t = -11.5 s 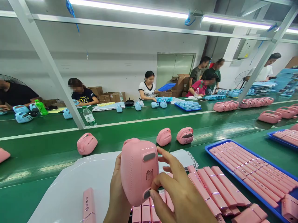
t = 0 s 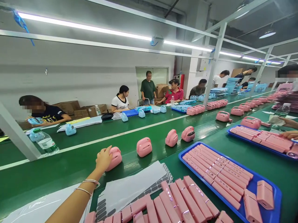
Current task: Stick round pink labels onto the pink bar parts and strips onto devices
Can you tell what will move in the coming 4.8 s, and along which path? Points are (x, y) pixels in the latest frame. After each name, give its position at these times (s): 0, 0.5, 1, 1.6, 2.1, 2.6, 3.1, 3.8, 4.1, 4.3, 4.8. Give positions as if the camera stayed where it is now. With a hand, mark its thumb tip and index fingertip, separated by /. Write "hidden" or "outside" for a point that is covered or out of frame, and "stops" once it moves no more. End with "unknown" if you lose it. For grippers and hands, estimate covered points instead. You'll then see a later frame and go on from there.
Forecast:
pink speaker with handle: (112, 159) (107, 165) stops
left hand: (112, 153)/(110, 148) (67, 216)/(73, 199) unknown

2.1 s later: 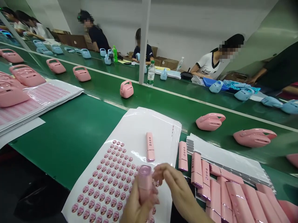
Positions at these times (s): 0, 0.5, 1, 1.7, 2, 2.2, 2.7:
pink bar microphone: (145, 185) (133, 194) (140, 201) (149, 205) (148, 204) (149, 205) (135, 177)
round pink sticker: hidden hidden (157, 174) (156, 183) (156, 183) (156, 183) hidden
left hand: (151, 189)/(147, 174) (132, 175)/(142, 187) (139, 178)/(153, 198) (148, 179)/(159, 201) (148, 180)/(159, 202) (149, 181)/(160, 202) (137, 169)/(136, 163)
right hand: (158, 175)/(155, 175) (156, 175)/(155, 171) (159, 171)/(165, 165) (162, 179)/(163, 173) (161, 177)/(164, 173) (161, 178)/(165, 175) (178, 160)/(179, 156)

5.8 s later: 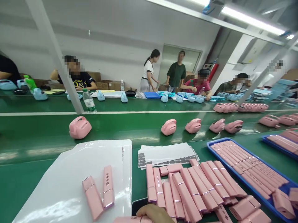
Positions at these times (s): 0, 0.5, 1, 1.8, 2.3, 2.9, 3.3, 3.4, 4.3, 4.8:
pink bar microphone: (109, 186) (109, 186) (109, 186) (109, 186) (109, 186) (109, 186) (109, 186) (109, 186) (121, 185) outside
pink bar microphone: hidden outside outside outside outside outside outside outside (83, 198) (81, 202)

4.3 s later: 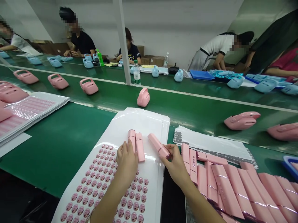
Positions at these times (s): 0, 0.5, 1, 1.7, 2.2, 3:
pink bar microphone: (159, 147) (114, 170) (117, 184) (145, 193) stops
round pink sticker: hidden (146, 182) (145, 182) (150, 179) (152, 181) (151, 181)
left hand: (133, 150)/(130, 141) (117, 171)/(118, 171) (117, 181)/(120, 181) (150, 196)/(147, 191) stops
right hand: (163, 155)/(165, 148) (153, 174)/(151, 164) (150, 180)/(150, 172) (155, 173)/(161, 168) (158, 177)/(160, 172) (157, 177)/(159, 172)

